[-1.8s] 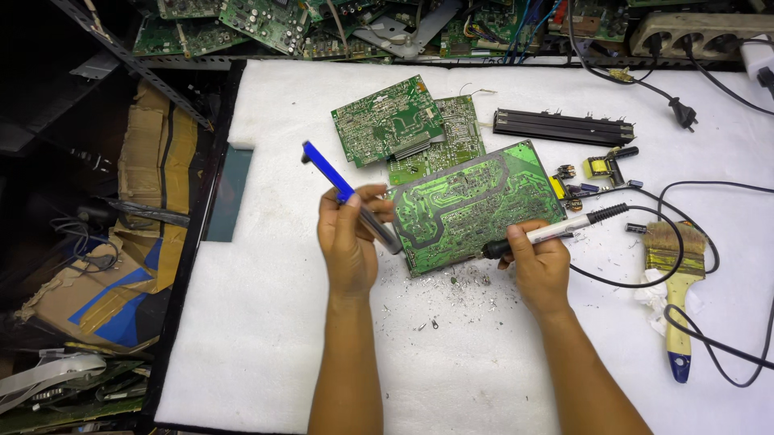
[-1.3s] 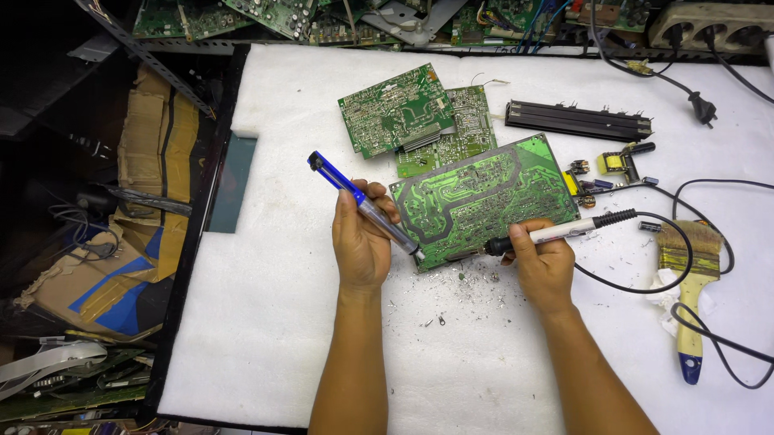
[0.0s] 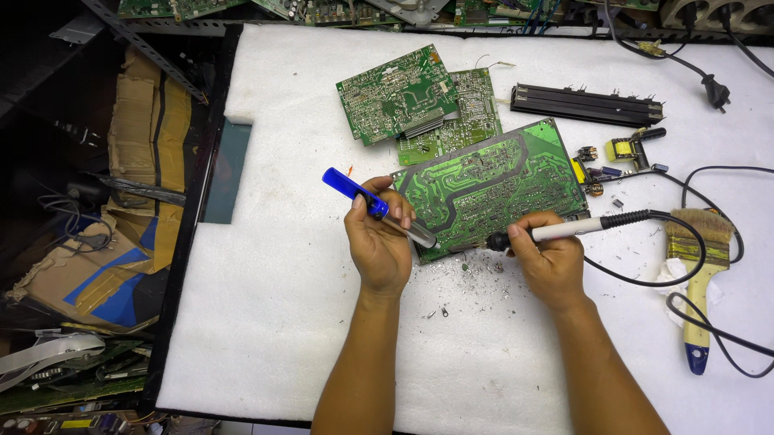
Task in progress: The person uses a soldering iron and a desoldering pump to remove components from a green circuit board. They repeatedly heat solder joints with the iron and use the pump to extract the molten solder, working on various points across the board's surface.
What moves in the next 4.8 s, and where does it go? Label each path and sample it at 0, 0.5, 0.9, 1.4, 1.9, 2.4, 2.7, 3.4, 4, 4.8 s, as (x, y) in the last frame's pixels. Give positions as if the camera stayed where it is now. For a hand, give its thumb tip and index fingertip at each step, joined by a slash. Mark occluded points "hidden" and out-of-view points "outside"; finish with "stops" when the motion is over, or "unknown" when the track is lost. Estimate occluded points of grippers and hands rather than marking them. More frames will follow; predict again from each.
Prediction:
blue and silver desoldering pump: (381, 210) (386, 212) (390, 212) (396, 212) (427, 215) (399, 207) (399, 207) (402, 208) (421, 210) (352, 217)
white and black soldering iron: (550, 232) (544, 243) (532, 268) (568, 226) (585, 222) (549, 231) (552, 230) (550, 247) (583, 238) (550, 231)
left hand: (359, 198)/(386, 180) (371, 200)/(394, 182) (378, 201)/(399, 184) (394, 202)/(407, 185) (442, 214)/(449, 189) (407, 202)/(416, 182) (410, 202)/(419, 182) (412, 203)/(420, 181) (435, 210)/(441, 193) (331, 200)/(340, 181)
right hand: (513, 227)/(514, 233) (502, 237)/(509, 239) (483, 257)/(492, 258) (534, 219)/(535, 222) (555, 211)/(553, 216) (514, 227)/(516, 230) (515, 226)/(518, 229) (505, 250)/(509, 241) (545, 244)/(546, 228) (516, 226)/(516, 228)

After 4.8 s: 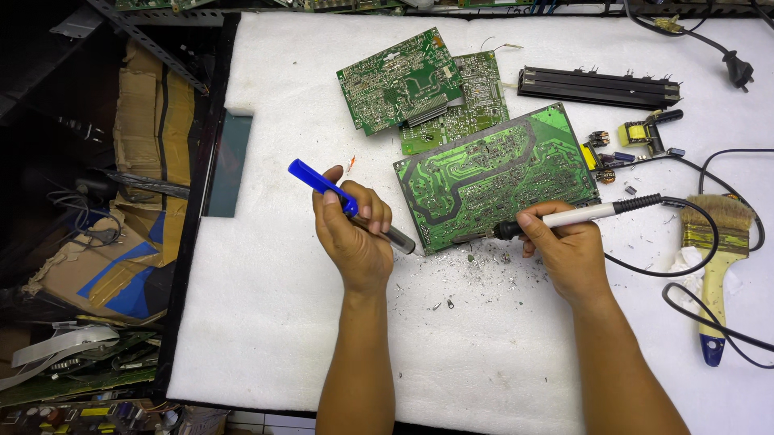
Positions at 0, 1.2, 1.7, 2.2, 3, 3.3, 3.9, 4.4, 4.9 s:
blue and silver desoldering pump: (353, 209) (384, 205) (389, 206) (423, 203) (345, 212) (356, 204) (346, 188) (359, 187) (336, 189)
white and black soldering iron: (559, 220) (543, 245) (543, 250) (596, 224) (556, 229) (553, 231) (574, 225) (556, 232) (549, 235)
left hand: (331, 191)/(340, 172) (366, 196)/(390, 175) (377, 196)/(395, 176) (439, 205)/(444, 185) (321, 197)/(351, 183) (334, 192)/(360, 175) (316, 188)/(340, 161) (331, 181)/(360, 164) (305, 191)/(329, 163)
right hand: (523, 215)/(523, 217) (493, 237)/(500, 234) (493, 245)/(495, 238) (556, 217)/(555, 210) (514, 228)/(513, 222) (512, 229)/(511, 223) (532, 218)/(531, 216) (517, 231)/(519, 232) (507, 237)/(508, 231)

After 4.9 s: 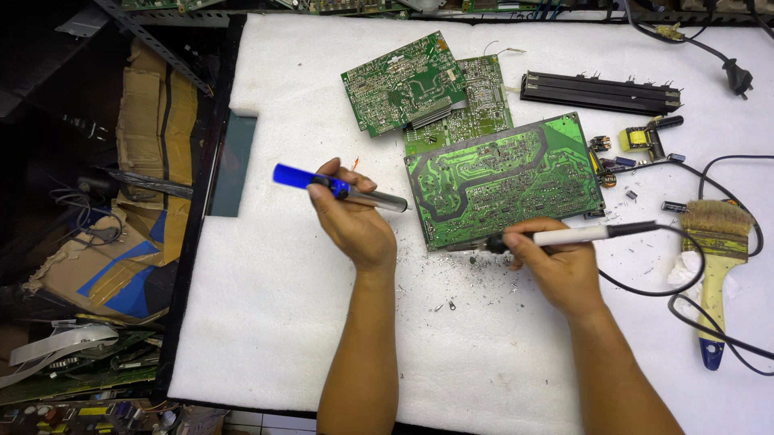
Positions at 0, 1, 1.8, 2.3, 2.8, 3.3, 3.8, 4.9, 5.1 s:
blue and silver desoldering pump: (341, 190) (382, 204) (386, 204) (385, 204) (390, 204) (401, 205) (359, 209) (384, 209) (384, 210)
white and black soldering iron: (551, 238) (562, 227) (551, 254) (537, 272) (535, 273) (581, 239) (572, 229) (561, 214) (560, 215)
left hand: (311, 192)/(334, 164) (370, 194)/(381, 178) (374, 194)/(386, 178) (370, 194)/(385, 178) (375, 194)/(390, 178) (396, 194)/(407, 178) (296, 226)/(366, 196) (363, 196)/(386, 178) (364, 195)/(387, 179)
right hand: (509, 240)/(510, 234) (518, 226)/(520, 221) (497, 250)/(506, 236) (483, 251)/(491, 248) (484, 250)/(487, 252) (538, 227)/(538, 222) (528, 217)/(526, 216) (527, 211)/(517, 219) (526, 211)/(516, 219)

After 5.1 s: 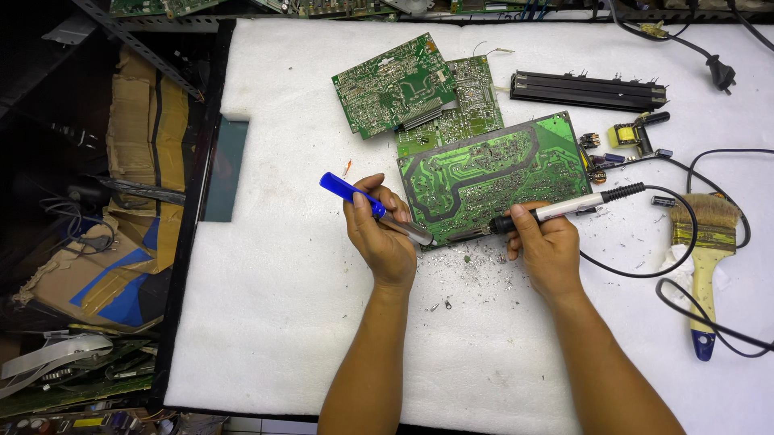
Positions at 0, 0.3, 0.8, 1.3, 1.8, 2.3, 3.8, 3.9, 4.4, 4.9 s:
blue and silver desoldering pump: (377, 210) (378, 210) (379, 210) (381, 210) (379, 209) (378, 207) (338, 216) (349, 212) (373, 208) (376, 209)
white and black soldering iron: (551, 211) (552, 212) (550, 214) (545, 236) (550, 229) (551, 218) (557, 219) (557, 220) (552, 222) (549, 228)
left hand: (356, 196)/(379, 180) (358, 197)/(381, 180) (361, 197)/(382, 181) (366, 197)/(381, 181) (365, 198)/(375, 179) (368, 199)/(374, 178) (307, 202)/(300, 173) (316, 200)/(319, 169) (353, 196)/(359, 173) (363, 197)/(365, 173)
right hand: (518, 209)/(508, 217) (516, 211)/(508, 218) (506, 220)/(505, 216) (496, 236)/(501, 224) (500, 238)/(503, 226) (504, 224)/(508, 224) (516, 216)/(517, 221) (514, 217)/(515, 222) (506, 223)/(510, 224) (500, 231)/(505, 223)

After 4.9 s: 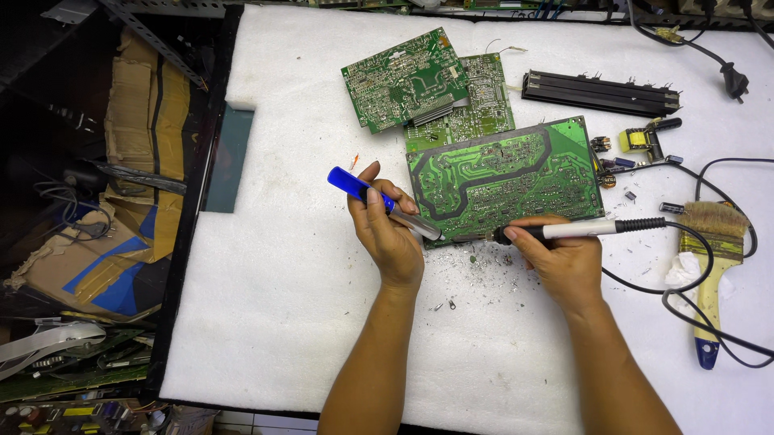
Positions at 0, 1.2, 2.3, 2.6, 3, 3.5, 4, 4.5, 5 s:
blue and silver desoldering pump: (386, 205) (428, 201) (369, 205) (382, 203) (386, 203) (390, 203) (392, 203) (413, 202) (354, 207)
white and black soldering iron: (559, 231) (622, 212) (562, 232) (561, 233) (550, 258) (516, 294) (522, 285) (588, 249) (564, 249)
left hand: (373, 193)/(375, 169) (446, 204)/(438, 172) (344, 194)/(345, 160) (370, 194)/(371, 164) (384, 194)/(378, 164) (394, 197)/(383, 165) (396, 196)/(386, 164) (424, 198)/(416, 166) (308, 212)/(352, 181)
right hand: (509, 232)/(514, 225) (589, 198)/(580, 200) (521, 225)/(520, 227) (518, 227)/(517, 227) (497, 243)/(503, 235) (469, 259)/(473, 256) (475, 257)/(479, 237) (544, 232)/(554, 215) (519, 235)/(519, 227)

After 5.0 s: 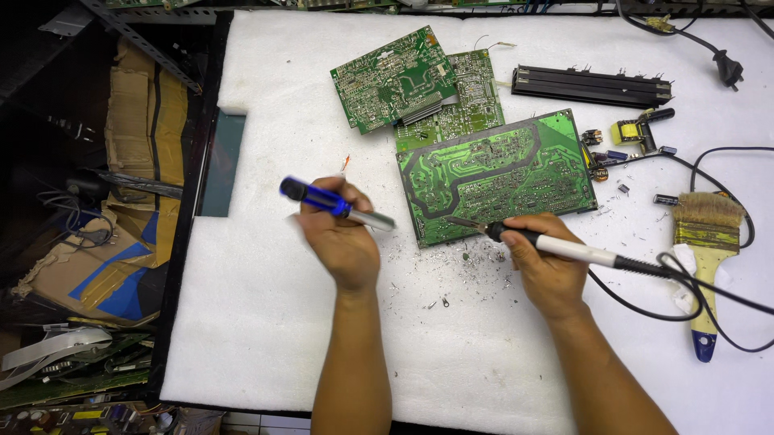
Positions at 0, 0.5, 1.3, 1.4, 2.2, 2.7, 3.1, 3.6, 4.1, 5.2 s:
blue and silver desoldering pump: (341, 208) (321, 214) (369, 195) (371, 196) (372, 196) (374, 196) (378, 196) (383, 196) (391, 198) (343, 196)
white and black soldering iron: (551, 244) (530, 237) (548, 215) (549, 219) (503, 287) (511, 273) (533, 246) (555, 222) (620, 208) (562, 217)
left hand: (295, 214)/(338, 183) (293, 198)/(268, 172) (373, 183)/(349, 158) (377, 184)/(350, 159) (379, 184)/(351, 159) (381, 186)/(353, 159) (388, 187)/(359, 159) (393, 188)/(365, 158) (404, 191)/(386, 162) (344, 186)/(321, 162)
right hand: (506, 232)/(507, 223) (488, 230)/(488, 216) (512, 211)/(506, 220) (510, 215)/(507, 223) (456, 262)/(460, 255) (462, 256)/(465, 249) (477, 242)/(486, 233) (505, 222)/(507, 226) (593, 188)/(575, 199) (526, 214)/(523, 213)

